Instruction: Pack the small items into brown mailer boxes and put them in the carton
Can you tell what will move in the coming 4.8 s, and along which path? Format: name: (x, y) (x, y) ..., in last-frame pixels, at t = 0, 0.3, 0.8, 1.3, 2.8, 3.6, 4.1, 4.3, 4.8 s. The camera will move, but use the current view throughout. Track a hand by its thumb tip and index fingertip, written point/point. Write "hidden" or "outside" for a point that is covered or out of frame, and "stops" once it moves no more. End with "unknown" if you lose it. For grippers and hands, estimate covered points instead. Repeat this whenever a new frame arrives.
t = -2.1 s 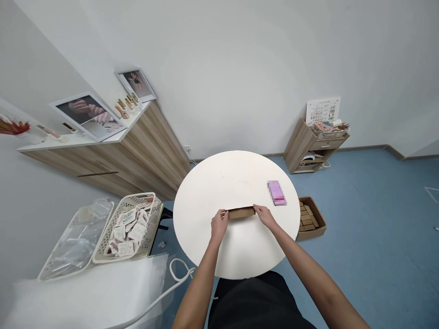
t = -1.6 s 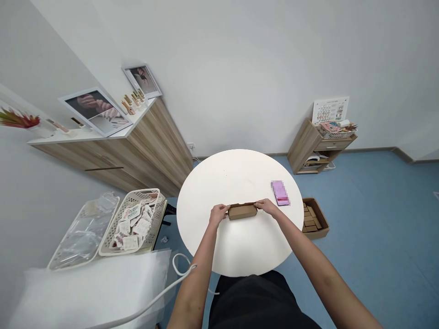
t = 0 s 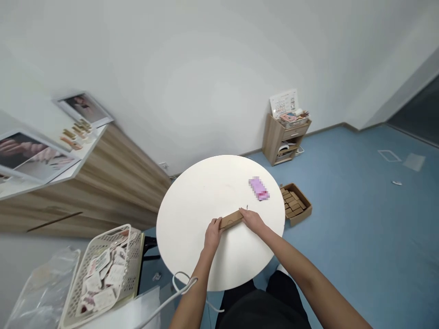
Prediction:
folded brown mailer box: (231, 219) (271, 212) (328, 206) (312, 187) (283, 194) hidden hidden hidden hidden
left hand: (221, 229)/(223, 217) (259, 218)/(262, 209) (319, 211)/(316, 204) (300, 204)/(294, 200) (287, 199)/(277, 197) (293, 214)/(289, 210) outside outside outside
right hand: (246, 218)/(238, 209) (287, 216)/(281, 205) (347, 209)/(339, 200) (322, 189)/(315, 185) (292, 197)/(289, 193) (295, 199)/(292, 200) (256, 292)/(254, 290) (231, 328)/(229, 326) (126, 314)/(125, 311)

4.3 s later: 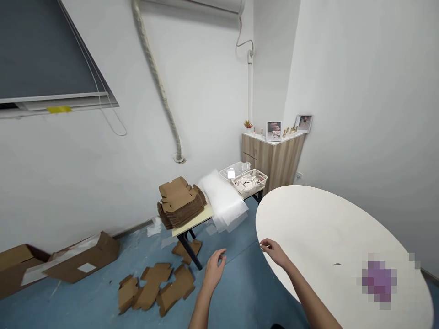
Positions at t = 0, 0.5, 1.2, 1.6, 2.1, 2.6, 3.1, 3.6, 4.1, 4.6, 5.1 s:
clear hinged plastic case: hidden hidden (228, 169) (215, 163) (234, 169) (277, 190) (290, 218) (279, 213) stops
left hand: (225, 255)/(227, 250) (209, 219)/(212, 218) (219, 189)/(221, 188) (215, 168)/(220, 169) (240, 176)/(244, 174) (278, 194)/(284, 193) (284, 215)/(283, 218) (257, 193)/(259, 192) (242, 192)/(243, 184) stops
right hand: (262, 246)/(260, 246) (244, 191)/(244, 190) (230, 175)/(230, 173) (219, 171)/(220, 170) (238, 178)/(242, 175) (284, 201)/(286, 199) (302, 227)/(301, 232) (288, 214)/(291, 214) (255, 181)/(257, 179) (248, 179)/(251, 173) (253, 177)/(257, 172)

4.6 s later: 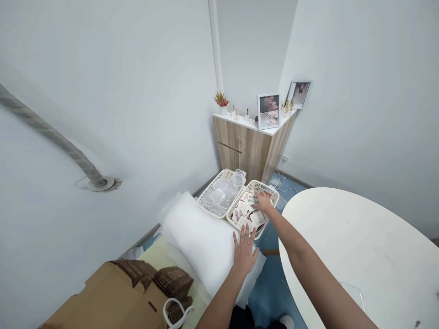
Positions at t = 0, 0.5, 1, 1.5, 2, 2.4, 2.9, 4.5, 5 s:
clear hinged plastic case: (351, 295) (351, 295) (351, 295) (351, 295) (368, 296) (371, 291) (362, 291) (350, 293) (359, 263)
small card of press-on nails: (252, 198) (267, 201) (325, 247) (334, 284) (332, 283) (339, 286) (343, 287) hidden (357, 263)
left hand: (257, 246)/(256, 228) (258, 245)/(255, 227) (293, 265)/(290, 242) (325, 292)/(328, 266) (326, 289)/(331, 270) (335, 294)/(338, 275) (336, 303)/(340, 284) (340, 309)/(324, 269) (345, 318)/(324, 271)
right hand: (253, 204)/(253, 192) (266, 207)/(268, 195) (326, 255)/(328, 239) (334, 289)/(341, 281) (329, 282)/(338, 281) (335, 285)/(343, 285) (365, 289)/(368, 284) (347, 305)/(346, 283) (355, 268)/(359, 263)

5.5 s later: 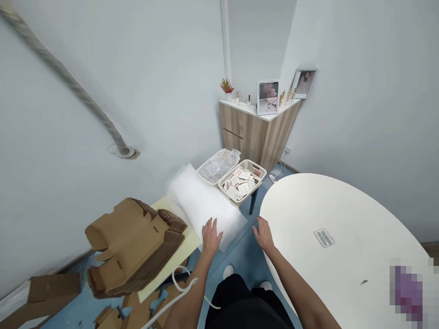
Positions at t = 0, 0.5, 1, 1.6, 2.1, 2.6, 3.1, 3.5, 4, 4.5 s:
clear hinged plastic case: (324, 238) (324, 238) (324, 238) (324, 238) (324, 238) (324, 238) (335, 235) (308, 237) (302, 246) (307, 258)
small card of press-on nails: (324, 238) (324, 238) (324, 238) (324, 238) (324, 238) (324, 238) (334, 235) (308, 237) hidden hidden
white foam wrapping sheet: (204, 207) (204, 207) (198, 204) (283, 235) (293, 226) (305, 231) (306, 227) (306, 227) (302, 232) (311, 244)
left hand: (219, 231)/(217, 220) (205, 230)/(209, 229) (215, 221)/(217, 218) (302, 267)/(296, 244) (304, 242)/(299, 230) (303, 241)/(303, 226) (306, 254)/(308, 238) (293, 270)/(299, 258) (291, 264)/(298, 265) (290, 275)/(299, 274)
right hand: (255, 226)/(255, 219) (221, 223)/(222, 218) (226, 209)/(224, 206) (337, 269)/(333, 255) (319, 274)/(317, 260) (333, 247)/(334, 241) (334, 243)/(339, 232) (315, 249)/(309, 230) (310, 257)/(304, 241) (325, 286)/(319, 285)

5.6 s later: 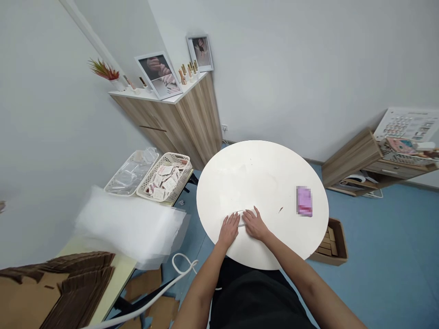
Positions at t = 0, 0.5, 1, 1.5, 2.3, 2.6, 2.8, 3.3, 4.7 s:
left hand: (234, 228)/(241, 215) (236, 227)/(240, 219) (232, 210)/(234, 208) (230, 209)/(234, 201) (241, 227)/(240, 218) (234, 210)/(236, 203) (236, 217)/(241, 207) (239, 222)/(244, 208) (230, 217)/(228, 217)
right hand: (247, 224)/(241, 217) (248, 222)/(243, 220) (243, 209)/(241, 206) (244, 209)/(242, 203) (247, 226)/(244, 219) (245, 209)/(241, 206) (244, 204)/(241, 201) (256, 204)/(262, 200) (248, 229)/(242, 219)

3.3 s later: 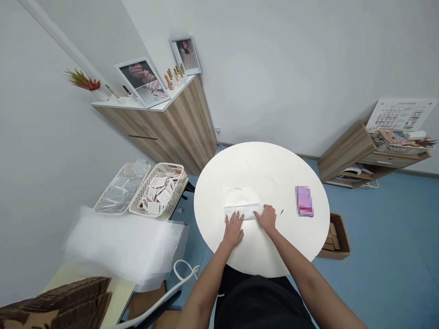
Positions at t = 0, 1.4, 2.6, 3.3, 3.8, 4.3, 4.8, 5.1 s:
white foam wrapping sheet: (242, 209) (237, 218) (244, 213) (243, 204) (243, 204) (243, 212) stops
left hand: (240, 230)/(244, 214) (231, 225)/(229, 225) (241, 228)/(246, 217) (239, 201)/(242, 197) (228, 222)/(230, 214) (110, 325)/(111, 316) outside outside
right hand: (257, 210)/(262, 204) (250, 237)/(243, 226) (251, 219)/(244, 211) (250, 220)/(243, 206) (249, 214)/(245, 207) (185, 244)/(179, 234) outside outside

